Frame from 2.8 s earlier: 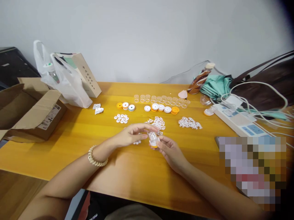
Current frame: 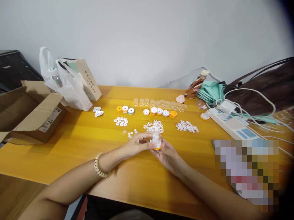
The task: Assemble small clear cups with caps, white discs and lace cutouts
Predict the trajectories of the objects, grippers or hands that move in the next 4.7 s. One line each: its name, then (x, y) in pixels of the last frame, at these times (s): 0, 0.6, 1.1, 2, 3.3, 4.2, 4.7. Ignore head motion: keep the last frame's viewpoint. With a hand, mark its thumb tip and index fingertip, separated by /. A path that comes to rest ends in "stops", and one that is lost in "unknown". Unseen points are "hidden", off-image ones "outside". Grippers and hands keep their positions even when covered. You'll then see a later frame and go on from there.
clear cup with orange cap and white inserts: (157, 141) (173, 129) (207, 118) (213, 117) (211, 119) stops
orange round cap: (119, 108) (119, 108) (119, 108) (119, 108) (127, 113) (153, 151) (159, 138)
left hand: (158, 145)/(162, 143) (151, 139)/(153, 131) (157, 162)/(166, 158) (159, 167)/(166, 164) (129, 118)/(130, 111) (118, 122)/(118, 120) (139, 136)/(139, 137)
right hand: (161, 142)/(155, 135) (170, 129)/(173, 124) (199, 120)/(205, 118) (206, 120)/(218, 119) (156, 139)/(157, 143) (154, 151)/(155, 143) (158, 141)/(159, 137)

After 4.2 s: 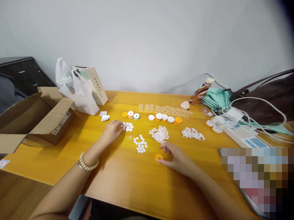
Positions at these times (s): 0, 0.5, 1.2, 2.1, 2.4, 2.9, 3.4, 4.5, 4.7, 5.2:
orange round cap: (159, 158) (165, 145) (160, 151) (155, 153) stops
tiny clear peg: hidden hidden hidden hidden (128, 136) (151, 150) (155, 153) hidden hidden (155, 153)
left hand: (124, 127)/(124, 126) (145, 143)/(145, 143) (145, 148)/(146, 147) (127, 136)/(128, 137) (127, 138)/(128, 140) (148, 147)/(148, 148) (155, 152)/(155, 154) (156, 153)/(157, 153) (156, 154)/(156, 153) (154, 154)/(156, 151)
right hand: (160, 158)/(160, 150) (164, 148)/(165, 144) (161, 154)/(159, 147) (153, 158)/(157, 150) (154, 157)/(158, 148) (157, 154)/(156, 154) (156, 155)/(157, 156) (159, 157)/(157, 151) (159, 156)/(157, 152) (158, 156)/(158, 149)

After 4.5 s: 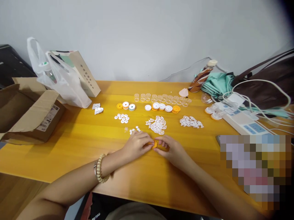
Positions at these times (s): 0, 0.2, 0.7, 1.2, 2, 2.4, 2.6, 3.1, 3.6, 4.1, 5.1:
small white disc: hidden hidden hidden hidden hidden hidden hidden (138, 127) (146, 138) (151, 143) (152, 142)
left hand: (153, 144)/(154, 144) (153, 145)/(153, 144) (151, 146)/(153, 142) (148, 145)/(152, 142) (147, 146)/(153, 142) (147, 148)/(152, 144) (147, 148)/(152, 144) (137, 127)/(140, 126) (145, 137)/(147, 137) (150, 143)/(149, 144) (146, 145)/(153, 141)

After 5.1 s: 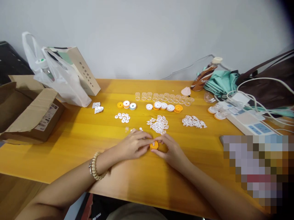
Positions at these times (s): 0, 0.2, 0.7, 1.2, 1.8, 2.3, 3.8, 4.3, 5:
left hand: (148, 145)/(155, 142) (150, 142)/(153, 137) (145, 137)/(149, 134) (150, 147)/(154, 145) (151, 148)/(156, 145) (154, 146)/(155, 146) (143, 142)/(146, 139) (143, 141)/(144, 141) (146, 147)/(151, 146)
right hand: (154, 148)/(154, 142) (153, 147)/(155, 141) (154, 147)/(156, 141) (153, 150)/(154, 143) (153, 150)/(155, 145) (153, 150)/(155, 145) (159, 139)/(162, 136) (158, 140)/(157, 137) (157, 141)/(157, 138)

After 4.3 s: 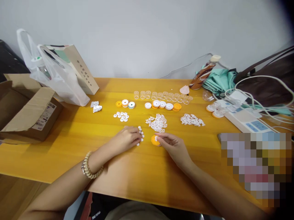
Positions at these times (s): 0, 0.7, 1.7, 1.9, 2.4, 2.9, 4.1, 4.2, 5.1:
orange round cap: (156, 141) (154, 141) (154, 143) (154, 142) (152, 140) (150, 139) (149, 142) (150, 142) (149, 140)
small white disc: (156, 139) (155, 139) (154, 141) (155, 139) (153, 138) (151, 138) (149, 141) hidden hidden
small white disc: (140, 140) hidden (152, 145) (153, 144) (150, 141) (148, 139) (146, 143) hidden hidden
left hand: (141, 140)/(143, 139) (145, 145)/(150, 144) (146, 149)/(152, 148) (145, 145)/(150, 142) (149, 143)/(151, 140) (151, 141)/(152, 137) (150, 142)/(151, 141) (150, 142)/(151, 141) (150, 145)/(154, 141)
right hand: (157, 138)/(156, 135) (156, 139)/(156, 136) (156, 141)/(154, 138) (157, 140)/(154, 136) (154, 142)/(154, 135) (153, 143)/(152, 136) stops

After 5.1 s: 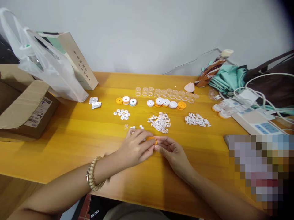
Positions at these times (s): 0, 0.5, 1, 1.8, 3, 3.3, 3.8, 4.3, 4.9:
orange round cap: (152, 141) (152, 142) (153, 143) (148, 149) (152, 144) (154, 144) (154, 143) (154, 144) (163, 136)
small white disc: hidden hidden (152, 142) (149, 147) (153, 143) (155, 141) (155, 141) (155, 141) (164, 134)
small white disc: hidden hidden (149, 143) (147, 151) (151, 147) (153, 146) (153, 146) (153, 146) (162, 139)
left hand: (152, 146)/(157, 143) (153, 148)/(156, 143) (152, 143)/(156, 140) (149, 144)/(150, 143) (150, 144)/(152, 142) (154, 147)/(152, 143) (155, 143)/(152, 139) (156, 145)/(151, 138) (152, 114)/(154, 113)
right hand: (155, 147)/(155, 139) (155, 146)/(155, 140) (154, 146)/(154, 140) (153, 150)/(147, 140) (156, 147)/(152, 138) (158, 146)/(153, 137) (159, 145)/(154, 136) (154, 150)/(153, 139) (163, 142)/(163, 130)

